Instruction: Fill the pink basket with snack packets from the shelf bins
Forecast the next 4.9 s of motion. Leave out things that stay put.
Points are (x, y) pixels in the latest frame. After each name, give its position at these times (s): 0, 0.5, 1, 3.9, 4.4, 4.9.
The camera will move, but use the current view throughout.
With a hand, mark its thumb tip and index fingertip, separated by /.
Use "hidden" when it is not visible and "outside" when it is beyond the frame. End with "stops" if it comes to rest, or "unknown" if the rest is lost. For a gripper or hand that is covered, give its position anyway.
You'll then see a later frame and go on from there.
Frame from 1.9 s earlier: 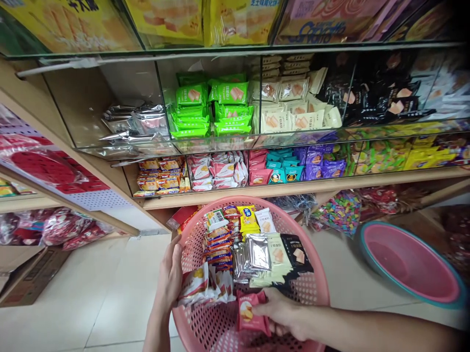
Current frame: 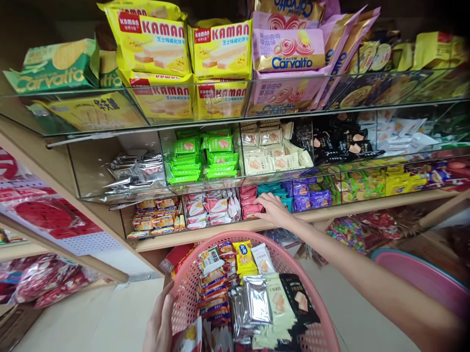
pink perforated plastic basket: (252, 310) (252, 312) (253, 322) hidden hidden (250, 301)
red snack packet: (252, 209) (254, 209) (271, 249) hidden hidden hidden
red snack packet: hidden hidden hidden (246, 193) (248, 194) (271, 208)
right hand: (256, 213)/(254, 206) (255, 214)/(255, 208) (273, 256)/(267, 246) (247, 184)/(252, 181) (247, 186)/(251, 187) (276, 206)/(274, 205)

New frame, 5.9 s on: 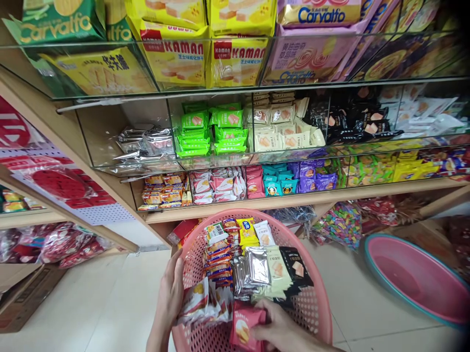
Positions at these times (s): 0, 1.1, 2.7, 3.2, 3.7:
pink perforated plastic basket: (251, 292) (252, 280) hidden hidden (250, 262)
red snack packet: (247, 328) (245, 311) hidden hidden hidden
right hand: (253, 338)/(253, 317) (247, 329)/(237, 316) (259, 187)/(252, 177) (258, 187)/(253, 176) (256, 188)/(256, 182)

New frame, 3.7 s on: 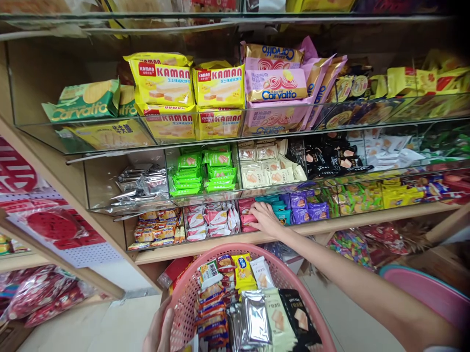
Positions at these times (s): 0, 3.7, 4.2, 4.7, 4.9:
right hand: (250, 222)/(250, 216) (250, 216)/(243, 205) (249, 214)/(245, 204) (251, 215)/(247, 208) (251, 215)/(249, 212)

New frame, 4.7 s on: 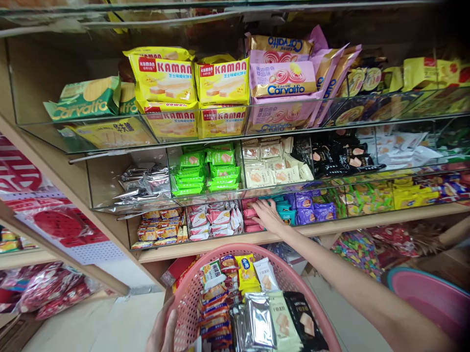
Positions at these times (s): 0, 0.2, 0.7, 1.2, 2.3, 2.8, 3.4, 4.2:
pink perforated plastic basket: hidden (255, 315) (258, 336) outside outside outside (254, 330) (253, 324)
small stack of red snack packets: (251, 212) (251, 213) (260, 221) outside outside outside hidden hidden
right hand: (254, 215)/(251, 208) (255, 215)/(253, 211) (266, 224)/(265, 217) outside outside outside (259, 226)/(252, 221) (252, 211)/(245, 198)

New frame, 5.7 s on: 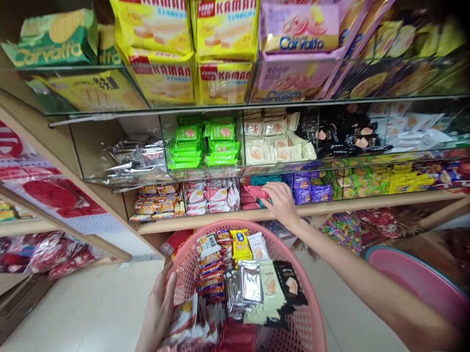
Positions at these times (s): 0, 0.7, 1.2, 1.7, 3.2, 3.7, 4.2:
pink perforated plastic basket: (242, 302) (244, 321) (243, 318) (241, 308) (236, 306) stops
small stack of red snack packets: (257, 194) outside outside hidden hidden hidden hidden
left hand: (174, 276)/(175, 266) (175, 278)/(175, 266) (175, 279)/(176, 267) (175, 277)/(175, 266) (263, 344)/(269, 298) unknown
right hand: (262, 198)/(259, 191) outside outside unknown

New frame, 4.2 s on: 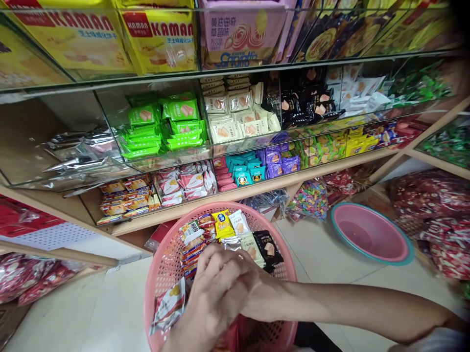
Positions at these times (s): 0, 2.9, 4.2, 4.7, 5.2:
teal snack packet: (243, 179) (241, 176) (251, 298) (249, 302) hidden
left hand: (248, 280)/(262, 275) (128, 286)/(141, 281) (136, 289)/(143, 283) (143, 288)/(147, 282) (145, 287)/(148, 282)
right hand: (216, 297)/(210, 292) (243, 181)/(236, 175) (265, 299)/(248, 294) (256, 302)/(245, 297) unknown

